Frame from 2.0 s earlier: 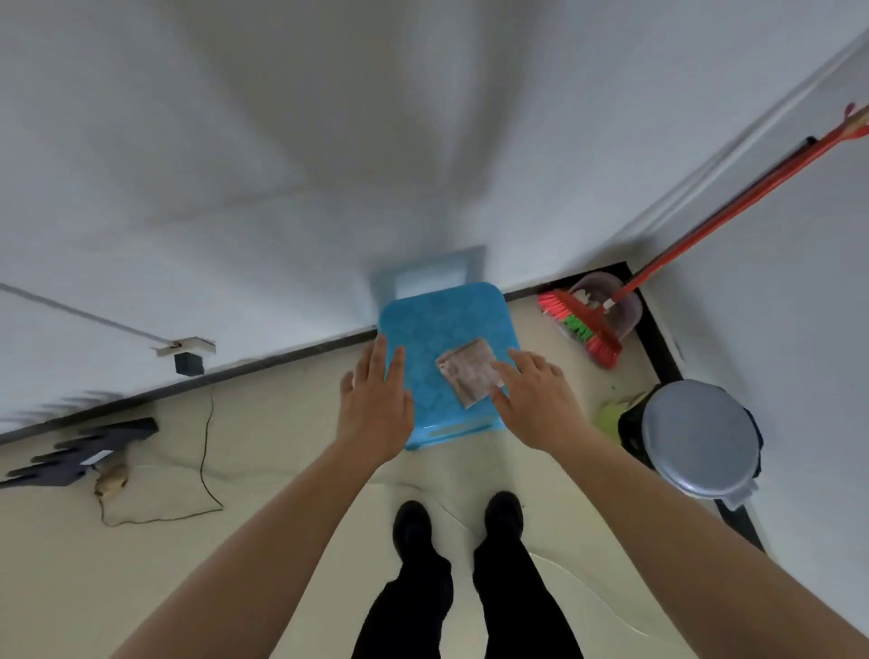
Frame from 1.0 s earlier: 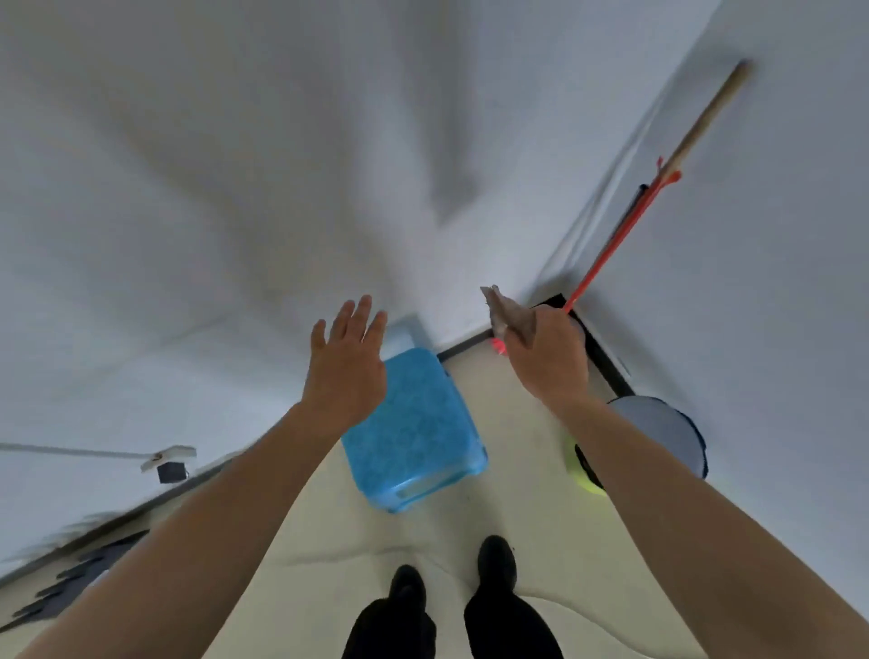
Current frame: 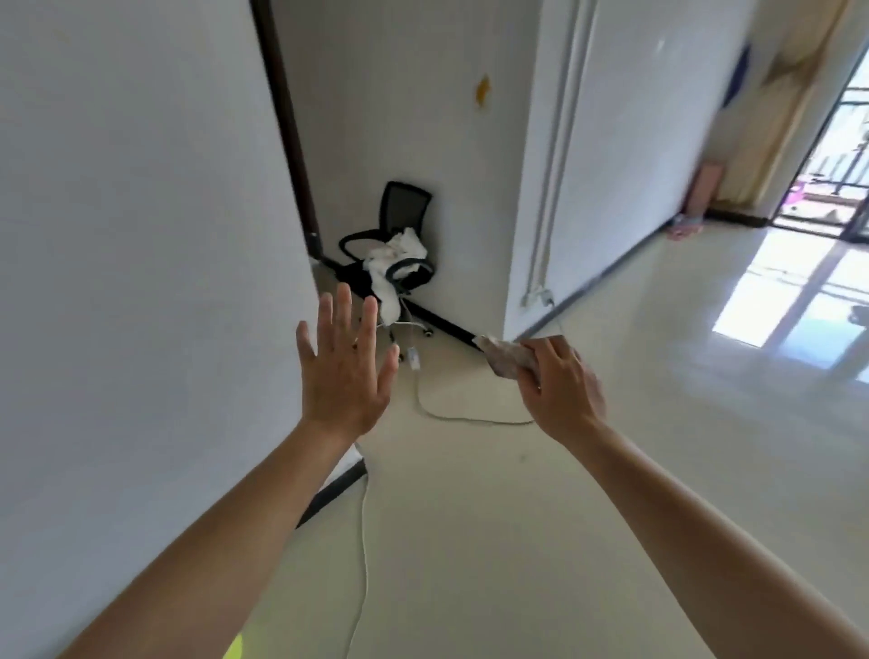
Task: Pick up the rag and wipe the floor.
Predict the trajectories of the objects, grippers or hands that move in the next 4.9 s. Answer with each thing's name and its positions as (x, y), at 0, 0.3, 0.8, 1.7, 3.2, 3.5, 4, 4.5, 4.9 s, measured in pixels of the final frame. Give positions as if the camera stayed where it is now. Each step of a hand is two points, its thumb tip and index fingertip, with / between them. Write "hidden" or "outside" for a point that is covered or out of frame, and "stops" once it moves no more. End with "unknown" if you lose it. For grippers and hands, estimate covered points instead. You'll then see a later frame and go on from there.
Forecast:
small folded gray rag: (506, 357) (773, 352) (850, 314) outside (803, 265) (789, 335) (716, 360) (754, 406) (725, 374)
left hand: (393, 350)/(368, 301) (691, 312)/(674, 265) (770, 266)/(761, 238) outside (798, 267)/(779, 265) (784, 335)/(766, 333) (714, 384)/(701, 383) (706, 391)/(694, 388) (705, 392)/(693, 388)
right hand: (525, 368)/(526, 350) (795, 366)/(793, 353) (864, 316)/(868, 308) outside (813, 262)/(801, 264) (797, 331)/(790, 333) (723, 363)/(712, 358) (770, 405)/(760, 408) (733, 380)/(721, 375)

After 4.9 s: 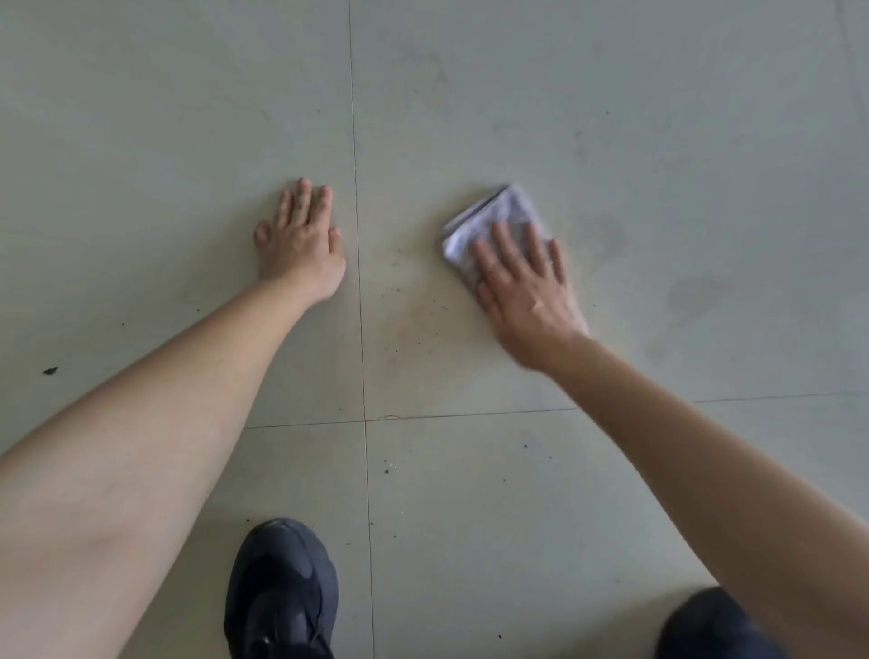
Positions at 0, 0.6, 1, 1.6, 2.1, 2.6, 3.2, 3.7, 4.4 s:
small folded gray rag: (492, 238) (582, 244) (465, 220) (568, 107) (488, 9) outside (422, 124) (599, 181) (556, 322)
left hand: (330, 228)/(320, 185) (330, 229)/(319, 189) (315, 221)/(315, 183) (310, 145)/(301, 110) (316, 135)/(302, 97) (318, 135)/(304, 105) (320, 135)/(307, 101) (358, 165)/(344, 131) (441, 229)/(435, 191)
right hand: (484, 279)/(480, 233) (558, 276)/(565, 236) (474, 257)/(463, 218) (549, 137)/(560, 102) (478, 40)/(484, 10) (348, 6)/outside (419, 169)/(411, 131) (579, 222)/(591, 184) (534, 375)/(529, 331)

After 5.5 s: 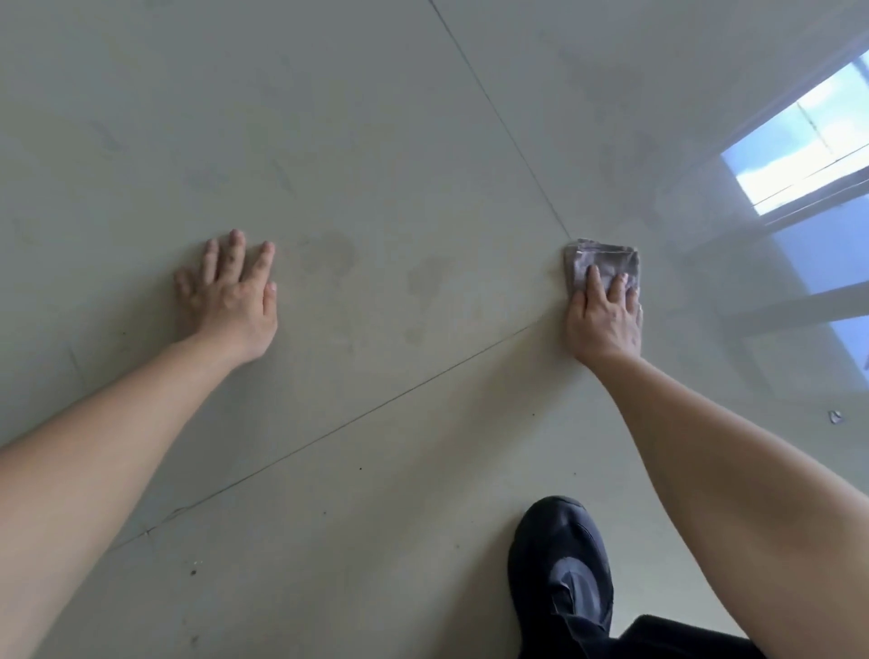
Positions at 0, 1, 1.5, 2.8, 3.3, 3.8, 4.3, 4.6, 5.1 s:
small folded gray rag: (603, 274) (339, 183) (503, 113) (421, 29) (155, 17) outside (174, 34) (221, 162) (484, 221)
left hand: (268, 284)/(264, 245) (194, 251)/(187, 226) (176, 199)/(118, 166) (177, 198)/(122, 168) (176, 200)/(123, 172) (177, 199)/(123, 172) (178, 202)/(128, 174) (163, 198)/(125, 171) (345, 236)/(329, 213)
right hand: (580, 290)/(598, 268) (329, 219)/(326, 184) (475, 121)/(494, 111) (404, 43)/(415, 35) (181, 43)/(167, 26) (175, 17)/outside (205, 74)/(170, 44) (260, 209)/(222, 179) (501, 246)/(483, 225)

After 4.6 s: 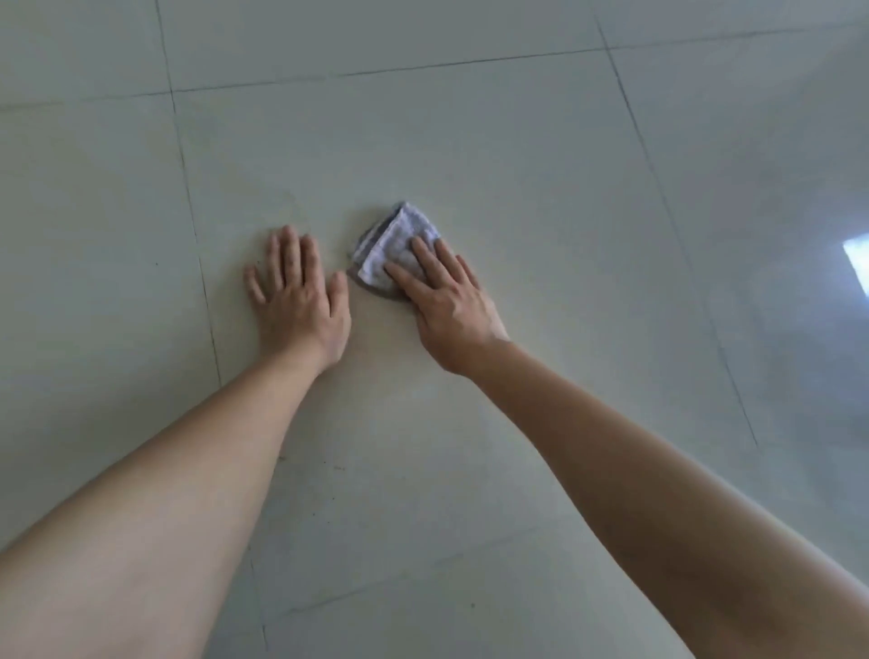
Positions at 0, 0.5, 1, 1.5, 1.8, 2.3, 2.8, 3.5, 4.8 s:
small folded gray rag: (396, 251) (654, 362) (866, 257) (754, 363) outside outside (733, 271) (735, 197) (816, 175)
left hand: (333, 276)/(302, 241) (516, 366)/(495, 327) outside (716, 260)/(709, 217) (689, 262)/(693, 227) (692, 262)/(680, 237) (651, 176)/(635, 140) (617, 114)/(602, 75) (620, 118)/(597, 84)
right hand: (422, 303)/(391, 265) (671, 397)/(648, 361) (862, 297)/(845, 258) (727, 407)/(741, 357) outside outside (750, 306)/(732, 276) (747, 230)/(734, 203) (819, 207)/(801, 188)

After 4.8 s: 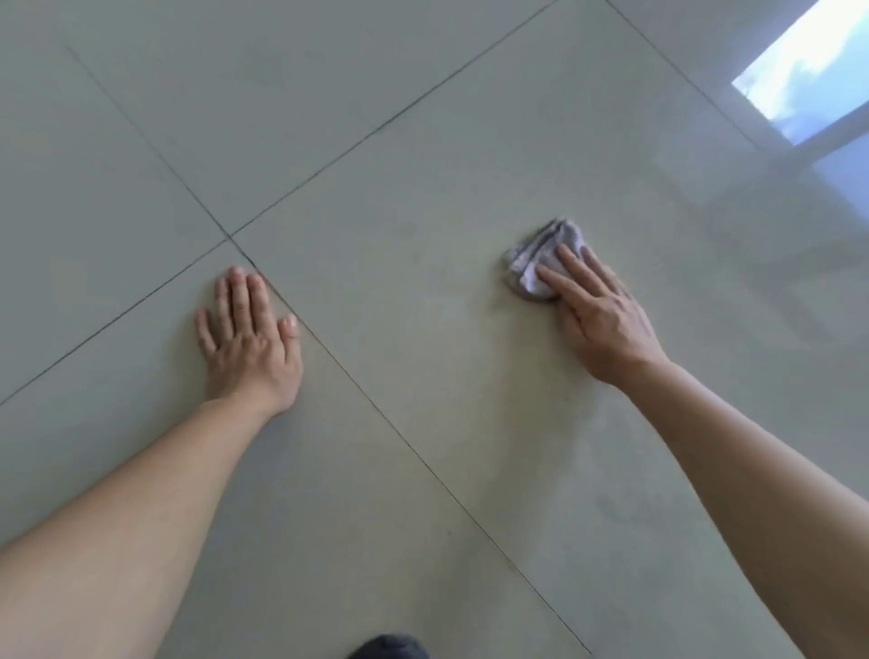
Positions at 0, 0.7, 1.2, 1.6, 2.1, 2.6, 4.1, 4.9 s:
small folded gray rag: (546, 261) (717, 423) (726, 279) (853, 258) (596, 195) (650, 105) (520, 181) (725, 216)
left hand: (285, 321)/(247, 280) (552, 293)/(528, 229) (529, 298)/(539, 222) (539, 297)/(550, 218) (542, 287)/(486, 164) (539, 268)/(438, 176) (532, 272)/(435, 170) (624, 187)/(592, 137)
right hand: (562, 306)/(541, 275) (705, 473)/(721, 419) (695, 305)/(706, 273) (836, 286)/(846, 260) (608, 237)/(587, 203) (634, 135)/(640, 103) (544, 232)/(516, 204) (741, 259)/(717, 217)

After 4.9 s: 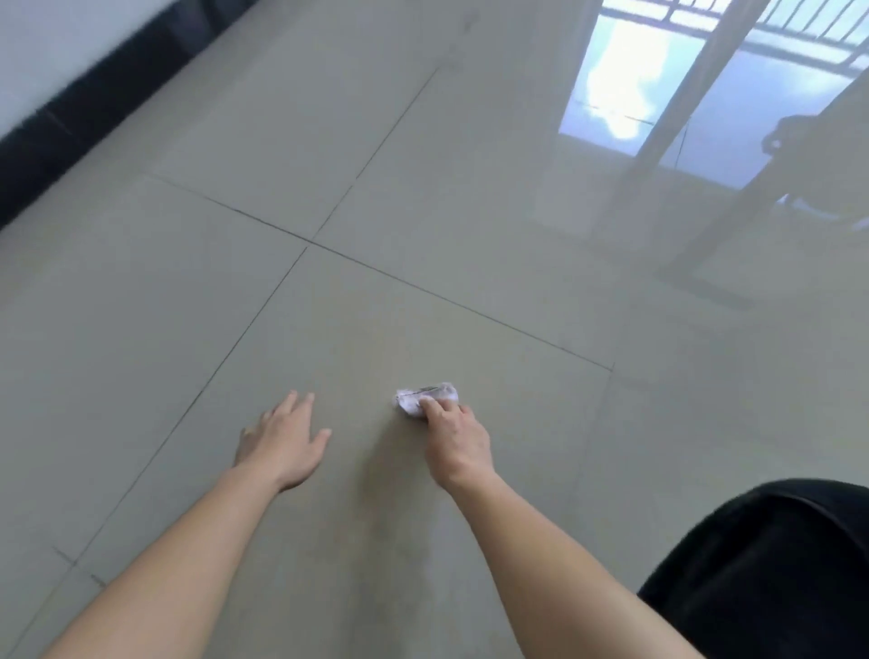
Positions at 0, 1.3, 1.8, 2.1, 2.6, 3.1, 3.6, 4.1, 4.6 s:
small folded gray rag: (426, 399) (628, 228) (579, 291) (601, 250) (650, 253) (496, 292) (454, 289) (455, 221) (496, 167)
left hand: (331, 425)/(309, 388) (492, 274)/(490, 245) (492, 274)/(489, 245) (491, 275)/(489, 246) (486, 276)/(485, 251) (430, 276)/(417, 259) (390, 269)/(375, 258) (337, 279)/(319, 264) (321, 277)/(314, 262)
right hand: (445, 429)/(426, 398) (615, 243)/(623, 228) (589, 315)/(577, 295) (585, 270)/(591, 254) (633, 265)/(650, 253) (515, 307)/(497, 295) (467, 308)/(444, 294) (452, 242)/(446, 221) (488, 186)/(492, 169)

